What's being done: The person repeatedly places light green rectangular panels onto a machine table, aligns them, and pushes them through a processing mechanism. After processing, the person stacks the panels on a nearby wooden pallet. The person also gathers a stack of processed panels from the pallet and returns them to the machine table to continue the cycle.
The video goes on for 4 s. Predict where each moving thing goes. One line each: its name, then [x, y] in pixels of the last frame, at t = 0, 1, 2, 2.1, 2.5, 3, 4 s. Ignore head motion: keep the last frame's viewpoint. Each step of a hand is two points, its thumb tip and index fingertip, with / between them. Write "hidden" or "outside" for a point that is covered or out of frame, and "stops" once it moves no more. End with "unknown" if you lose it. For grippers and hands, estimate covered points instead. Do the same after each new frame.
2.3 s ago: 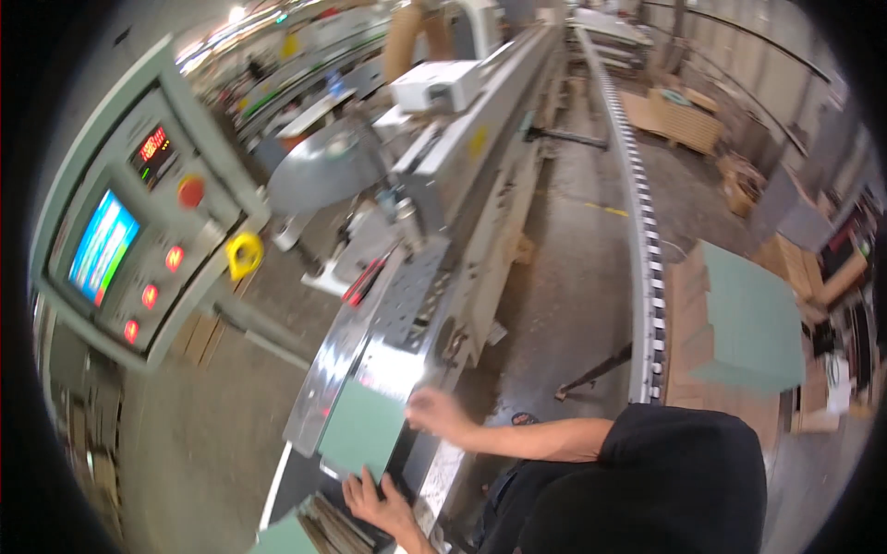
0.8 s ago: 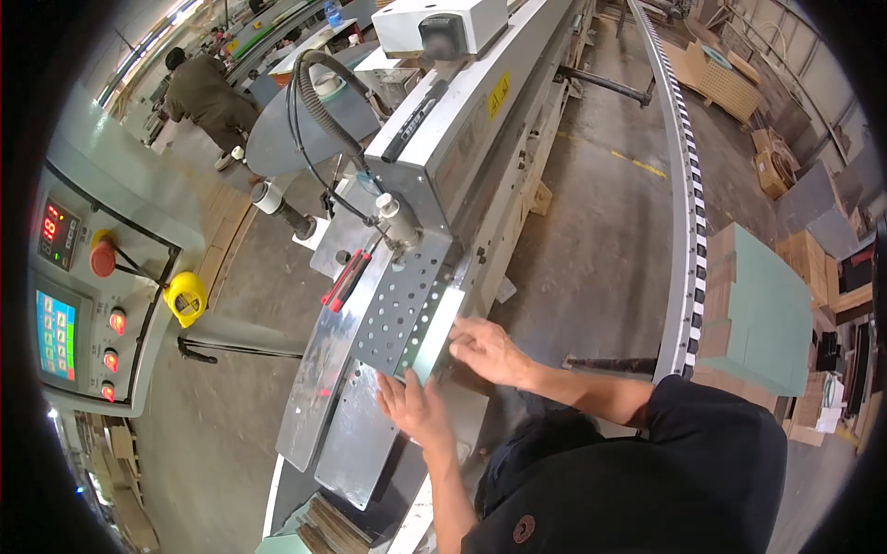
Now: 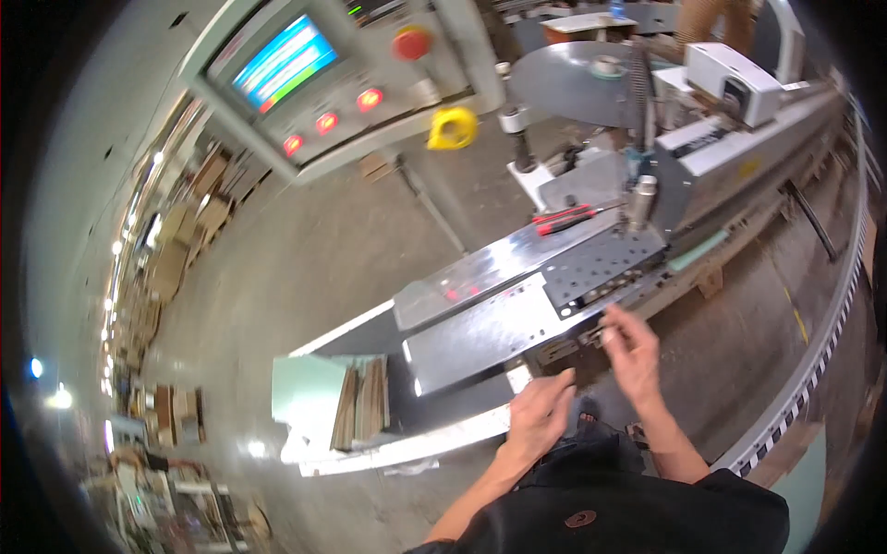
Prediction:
light green panel: [317, 399] [324, 403] [467, 344] [461, 346] [462, 344] [466, 343] [630, 278]
left hand: [567, 390]/[565, 372] [331, 453]/[320, 442] [448, 384]/[436, 368] [448, 385]/[437, 370] [449, 384]/[434, 362] [448, 386]/[432, 366] [604, 317]/[598, 297]
right hand: [607, 334]/[608, 312] [385, 389]/[385, 376] [515, 363]/[528, 349] [505, 377]/[522, 355] [480, 384]/[498, 357] [479, 388]/[493, 363] [642, 305]/[651, 285]

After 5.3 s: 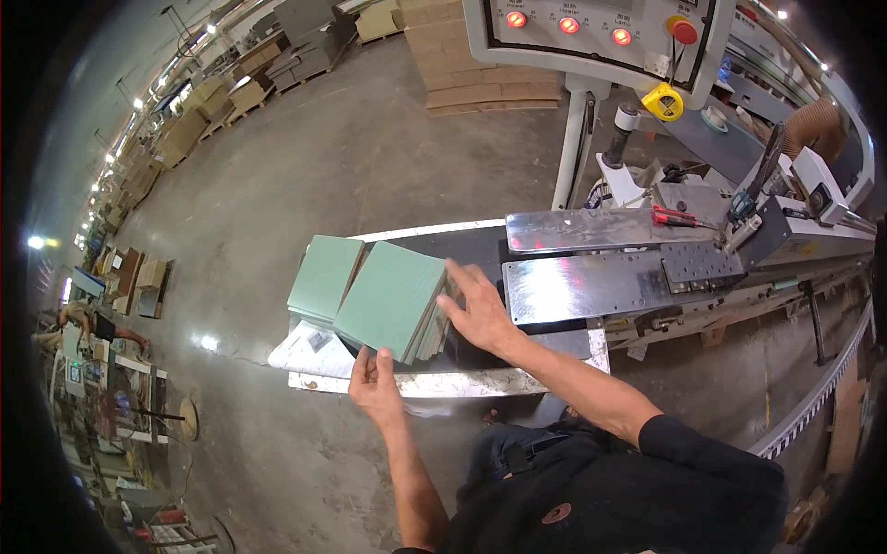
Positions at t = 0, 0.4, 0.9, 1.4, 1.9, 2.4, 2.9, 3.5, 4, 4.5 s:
light green panel: [389, 298] [391, 304] [559, 306] [566, 291] [569, 288] [578, 289] [656, 277] [735, 285] [767, 283] hidden
light green panel: hidden [416, 284] [416, 284] [416, 284] [416, 284] [416, 284] [416, 284] [416, 284] [416, 284] [393, 299]
left hand: [382, 350]/[365, 348] [374, 361]/[363, 354] [506, 343]/[500, 331] [511, 337]/[504, 313] [524, 330]/[512, 308] [519, 328]/[514, 307] [592, 325]/[594, 305] [691, 308]/[695, 292] [613, 367]/[617, 348] [384, 363]/[371, 358]
right hand: [443, 301]/[447, 267] [451, 299]/[455, 281] [600, 340]/[603, 332] [580, 344]/[584, 331] [557, 332]/[563, 319] [561, 338]/[573, 320] [635, 330]/[648, 311] [716, 311]/[725, 299] [631, 327]/[631, 307] [446, 278]/[447, 263]

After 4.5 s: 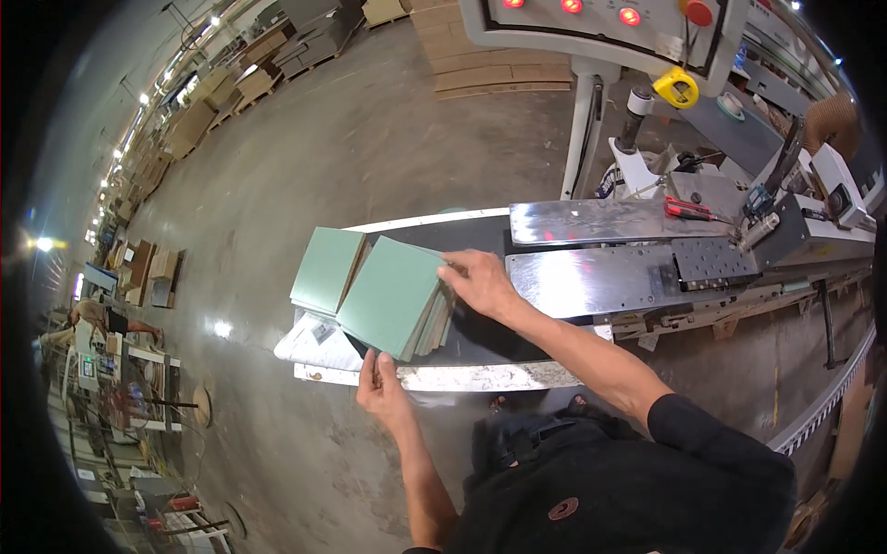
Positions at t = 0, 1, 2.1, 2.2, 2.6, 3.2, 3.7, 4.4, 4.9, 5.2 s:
light green panel: [391, 295] [553, 290] [587, 288] [591, 288] [649, 278] [749, 280] [794, 289] [799, 287] hidden hidden
light green panel: hidden [419, 277] [419, 277] [419, 277] [419, 277] [419, 277] [419, 277] [400, 297] [398, 311] [555, 314]
left hand: [384, 358]/[372, 353] [495, 350]/[489, 330] [522, 322]/[517, 298] [525, 322]/[517, 300] [570, 322]/[568, 300] [672, 314]/[673, 296] [711, 324]/[718, 306] [397, 373]/[402, 369] [392, 369]/[399, 377] [511, 351]/[493, 369]
right hand: [446, 273]/[448, 256] [596, 320]/[595, 322] [555, 334]/[587, 309] [562, 335]/[578, 318] [607, 332]/[627, 312] [700, 319]/[711, 304] [736, 312]/[748, 299] [452, 291]/[451, 256] [460, 309]/[458, 303] [598, 340]/[589, 336]

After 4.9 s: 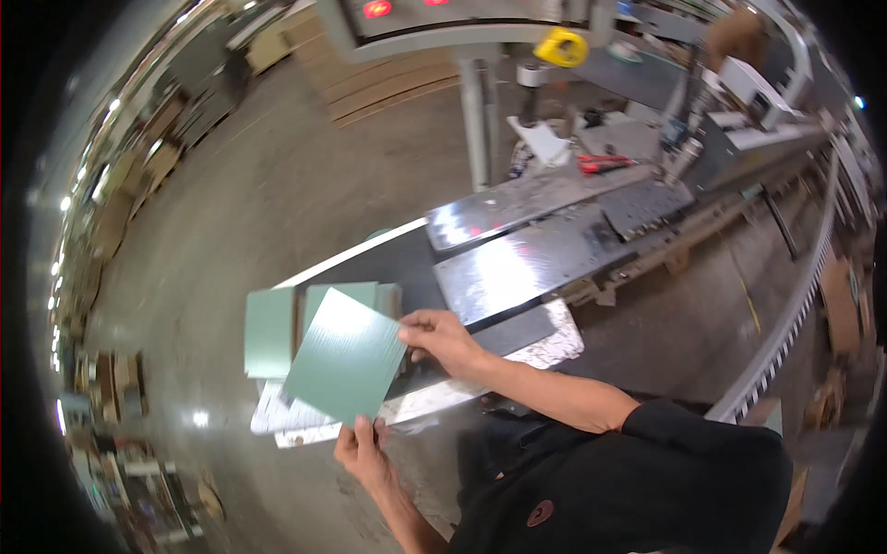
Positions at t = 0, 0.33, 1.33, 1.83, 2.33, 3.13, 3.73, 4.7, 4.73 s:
light green panel: [345, 356] [500, 308] [525, 267] [536, 267] [615, 234] [720, 214] [736, 208] hidden hidden
light green panel: [330, 302] [330, 302] [330, 302] [330, 302] [330, 302] [330, 302] [330, 302] [505, 301] [512, 293]
left hand: [362, 413]/[371, 418] [470, 357]/[459, 380] [482, 312]/[466, 287] [486, 317]/[474, 292] [553, 294]/[547, 268] [657, 250]/[656, 229] [395, 411]/[402, 405] [476, 354]/[466, 341] [483, 348]/[472, 337]
right hand: [406, 334]/[402, 328] [552, 319]/[542, 317] [519, 314]/[539, 286] [528, 316]/[536, 296] [600, 283]/[607, 271] [683, 240]/[689, 228] [429, 327]/[415, 294] [550, 319]/[548, 304] [556, 314]/[555, 300]

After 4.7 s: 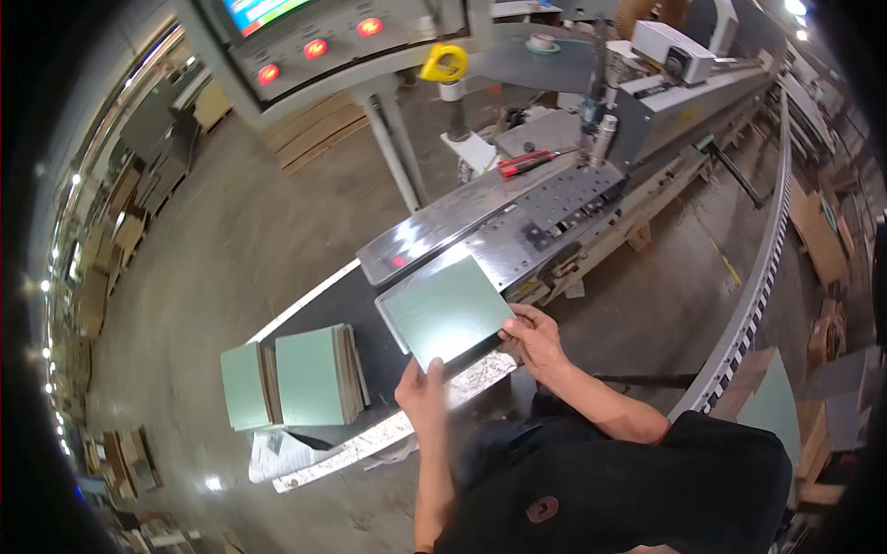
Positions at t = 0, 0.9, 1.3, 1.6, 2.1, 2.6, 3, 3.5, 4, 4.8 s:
light green panel: [448, 310] [459, 283] [461, 285] [481, 270] [565, 218] [637, 187] [669, 168] [669, 168] hidden hidden
light green panel: [309, 377] [309, 377] [309, 377] [309, 377] [309, 377] [309, 377] [309, 377] [309, 375] [332, 377] [458, 281]
left hand: [436, 366]/[426, 357] [434, 335]/[412, 314] [434, 338]/[414, 314] [446, 333]/[430, 309] [515, 292]/[506, 265] [592, 239]/[583, 220] [586, 311]/[588, 292] [347, 437]/[346, 430] [344, 430]/[356, 439] [446, 342]/[425, 320]
right hand: [503, 321]/[501, 308] [467, 331]/[483, 301] [465, 333]/[482, 301] [484, 327]/[497, 294] [553, 279]/[562, 254] [616, 231]/[622, 214] [596, 258]/[595, 235] [344, 348]/[330, 315] [382, 362]/[380, 341] [503, 298]/[504, 299]

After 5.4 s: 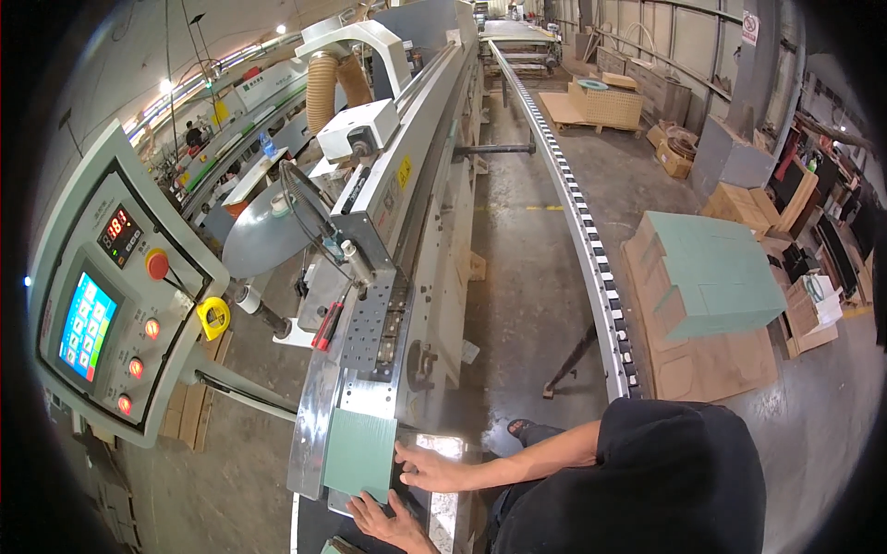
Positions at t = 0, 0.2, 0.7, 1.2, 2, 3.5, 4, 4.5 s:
light green panel: [359, 454] [357, 460] [365, 406] [393, 307] [404, 251] hidden hidden hidden
light green panel: outside outside outside outside outside [360, 458] [359, 461] [362, 443]
left hand: [390, 495]/[362, 495] [391, 496]/[363, 495] [401, 453]/[376, 447] [416, 360]/[394, 352] [435, 530]/[428, 527] [396, 503]/[367, 502] [392, 501]/[366, 500] [396, 487]/[370, 482]
right hand: [403, 476]/[391, 440] [404, 477]/[389, 444] [412, 427]/[398, 400] [426, 329]/[417, 312] [382, 497]/[353, 489] [405, 441]/[413, 450] [392, 459]/[404, 469] [396, 442]/[407, 451]

